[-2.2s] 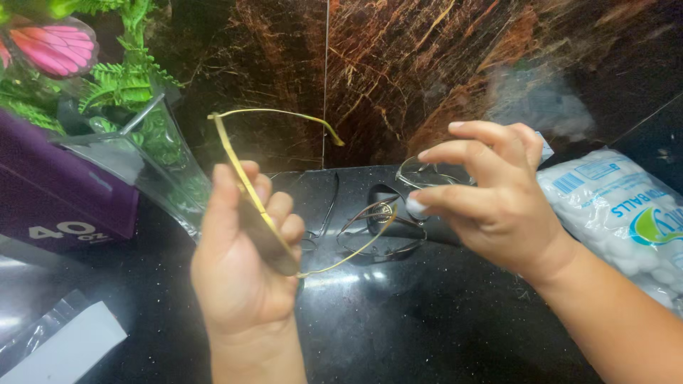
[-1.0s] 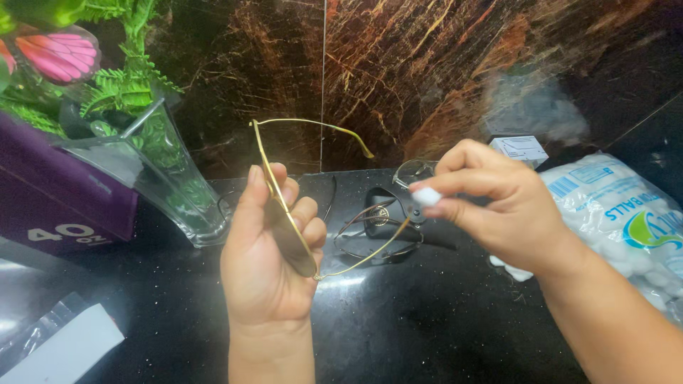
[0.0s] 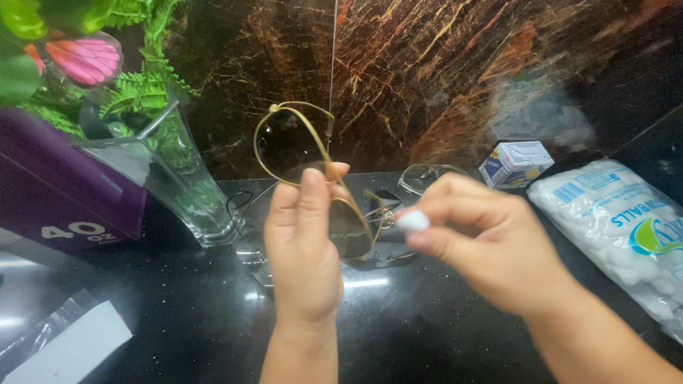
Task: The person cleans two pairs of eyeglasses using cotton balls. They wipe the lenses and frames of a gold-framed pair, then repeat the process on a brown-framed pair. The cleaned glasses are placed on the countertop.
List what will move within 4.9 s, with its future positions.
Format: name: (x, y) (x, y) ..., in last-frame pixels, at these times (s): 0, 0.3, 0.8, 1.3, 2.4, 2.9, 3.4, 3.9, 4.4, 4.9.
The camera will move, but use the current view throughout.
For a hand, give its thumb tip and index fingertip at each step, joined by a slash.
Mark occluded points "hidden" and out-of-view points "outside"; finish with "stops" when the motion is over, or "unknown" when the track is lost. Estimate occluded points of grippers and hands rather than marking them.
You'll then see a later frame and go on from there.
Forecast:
gold-framed sunglasses: (320, 183) (346, 181) (384, 191) (365, 185) (363, 191) (350, 190) (354, 190) (350, 189) (353, 188) (367, 187)
white cotton ball: (412, 221) (397, 220) (434, 201) (467, 175) (386, 149) (384, 163) (375, 170) (371, 167) (380, 176) (596, 177)
left hand: (311, 179)/(334, 177) (356, 186)/(371, 168) (395, 210)/(341, 148) (399, 197)/(373, 158) (403, 204)/(375, 177) (390, 201)/(362, 176) (396, 206)/(367, 177) (393, 203)/(363, 174) (388, 204)/(362, 178) (354, 185)/(383, 187)
right hand: (416, 242)/(404, 221) (396, 230)/(394, 227) (443, 194)/(440, 184) (463, 182)/(471, 166) (396, 144)/(404, 141) (399, 149)/(403, 147) (385, 164)/(385, 154) (383, 163)/(386, 144) (398, 171)/(403, 161) (600, 183)/(638, 157)

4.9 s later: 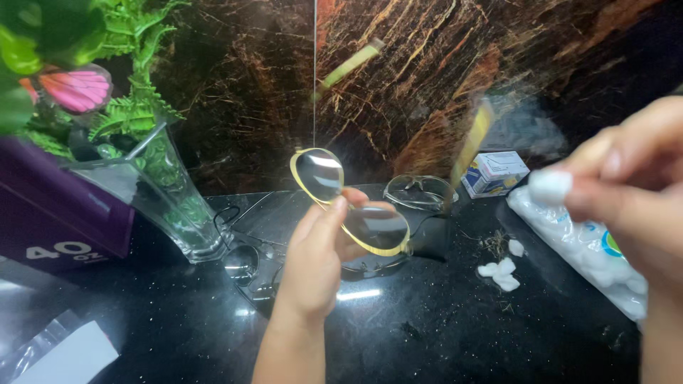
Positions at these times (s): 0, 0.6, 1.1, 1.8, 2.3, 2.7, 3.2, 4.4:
gold-framed sunglasses: (347, 203) (369, 234) (369, 234) (363, 235) (366, 236) (361, 233) (366, 235) (206, 319)
white cotton ball: (549, 187) (348, 203) (369, 192) (353, 203) (333, 175) (349, 211) (353, 174) (403, 327)
left hand: (334, 202)/(362, 203) (366, 220)/(378, 209) (373, 230)/(385, 216) (366, 230)/(379, 218) (372, 231)/(383, 222) (365, 228)/(376, 219) (370, 231)/(376, 226) (200, 315)/(211, 302)
right hand: (553, 192)/(581, 168) (357, 203)/(370, 199) (386, 197)/(385, 193) (373, 208)/(358, 197) (347, 181)/(349, 177) (365, 210)/(365, 201) (357, 179)/(363, 177) (412, 324)/(411, 319)

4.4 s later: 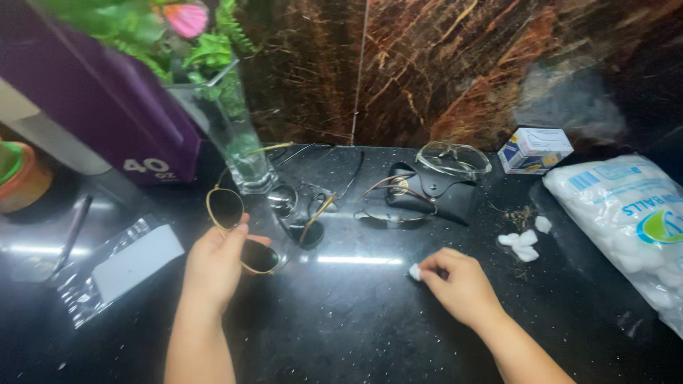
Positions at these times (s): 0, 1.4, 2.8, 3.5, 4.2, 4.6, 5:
gold-framed sunglasses: (245, 231) (244, 263) (253, 246) (273, 272) (294, 287) (304, 278) (302, 257)
left hand: (241, 226)/(250, 219) (256, 250)/(232, 241) (263, 228)/(221, 222) (289, 254)/(231, 252) (271, 249)/(257, 242) (250, 244)/(250, 246) (254, 224)/(254, 226)
right hand: (424, 274)/(424, 271) (344, 199)/(334, 201) (332, 213)/(332, 198) (341, 240)/(344, 241) (333, 263)/(329, 264) (356, 242)/(354, 243) (351, 224)/(349, 224)

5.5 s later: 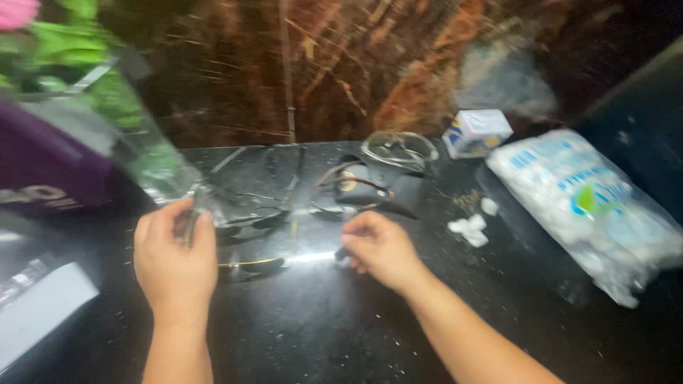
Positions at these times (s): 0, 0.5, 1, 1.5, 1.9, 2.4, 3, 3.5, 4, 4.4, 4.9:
brown-framed eyeglasses: (352, 203) (352, 203) (352, 203) (352, 203) (352, 203) (352, 203) (371, 205) (382, 191) (384, 166) (382, 158) (383, 159)
white cotton ball: (372, 260) (372, 260) (382, 262) (488, 232) (490, 241) (490, 241) (490, 241) (490, 241) (490, 241) hidden hidden
white cotton ball: hidden hidden hidden hidden hidden hidden hidden outside (511, 209) (400, 142) (384, 115)
left hand: (205, 217)/(188, 205) (358, 210)/(350, 189) (387, 266)/(382, 254) (491, 247)/(487, 229) (435, 203)/(426, 185) (368, 201)/(361, 189) (363, 216)/(365, 197) (383, 202)/(375, 197) (378, 174)/(374, 174) (378, 168)/(372, 171) (379, 165)/(377, 171)
right hand: (347, 239)/(348, 231) (437, 263)/(440, 254) (663, 270)/(671, 267) (620, 271)/(626, 261) (603, 255)/(618, 255) (597, 257)/(610, 253) (621, 263)/(633, 264) outside (520, 218)/(514, 202) (413, 153)/(414, 135) (387, 119)/(390, 116)

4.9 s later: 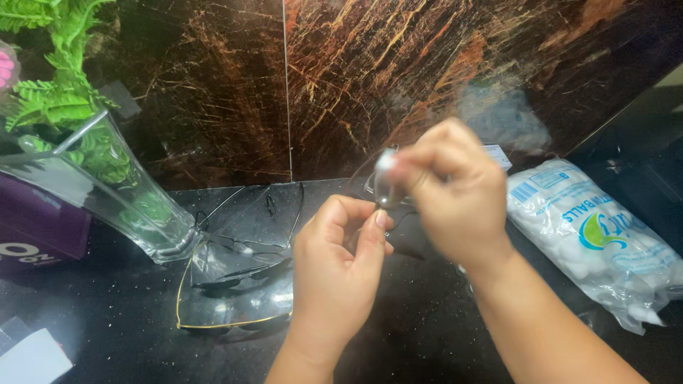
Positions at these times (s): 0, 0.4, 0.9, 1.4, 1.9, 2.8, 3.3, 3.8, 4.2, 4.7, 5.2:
brown-framed eyeglasses: (384, 203) (384, 204) (385, 207) (383, 210) (385, 212) (323, 189) (389, 191) (370, 210) (358, 212) (366, 217) (371, 214)
white cotton ball: (386, 163) (379, 191) (398, 158) (375, 195) (403, 161) (380, 254) (462, 184) (423, 188) (386, 184) (369, 199) (384, 180)
left hand: (382, 214)/(380, 219) (379, 213)/(376, 218) (380, 219)/(376, 219) (381, 220)/(378, 223) (385, 223)/(383, 225) (324, 192)/(334, 180) (320, 206)/(300, 212) (382, 241)/(374, 211) (384, 233)/(382, 200) (388, 235)/(387, 204) (386, 236)/(382, 203)
right hand: (389, 168)/(392, 165) (385, 190)/(388, 181) (399, 167)/(405, 162) (380, 195)/(384, 188) (408, 172)/(415, 172) (389, 257)/(385, 256) (464, 184)/(467, 188) (427, 194)/(426, 195) (392, 191)/(393, 183) (371, 205)/(375, 197) (391, 186)/(397, 186)

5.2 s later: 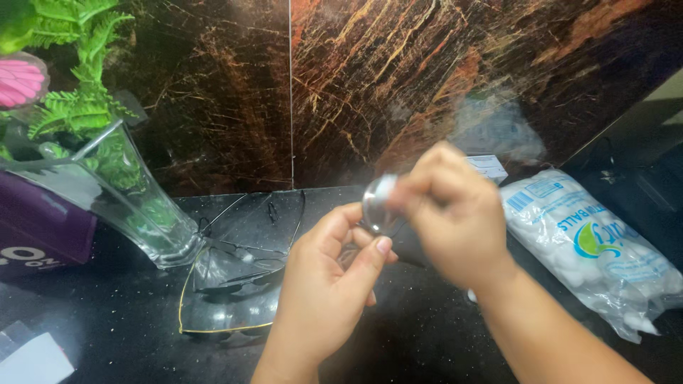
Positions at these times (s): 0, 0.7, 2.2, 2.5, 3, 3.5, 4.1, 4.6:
brown-framed eyeglasses: (374, 222) (381, 223) (392, 217) (397, 213) (400, 247) (396, 251) (402, 256) (400, 242)
white cotton ball: (384, 189) (381, 215) (432, 187) (422, 211) (427, 195) (415, 212) (413, 214) (412, 217)
left hand: (387, 242)/(382, 211) (396, 242)/(394, 213) (407, 244)/(399, 223) (403, 236)/(396, 219) (399, 250)/(411, 222) (387, 250)/(401, 218) (389, 255)/(412, 260) (396, 255)/(411, 241)
right hand: (392, 195)/(397, 194) (386, 217)/(396, 214) (448, 174)/(437, 183) (440, 201)/(433, 204) (439, 199)/(435, 190) (412, 232)/(396, 208) (402, 242)/(386, 211) (440, 219)/(416, 213)

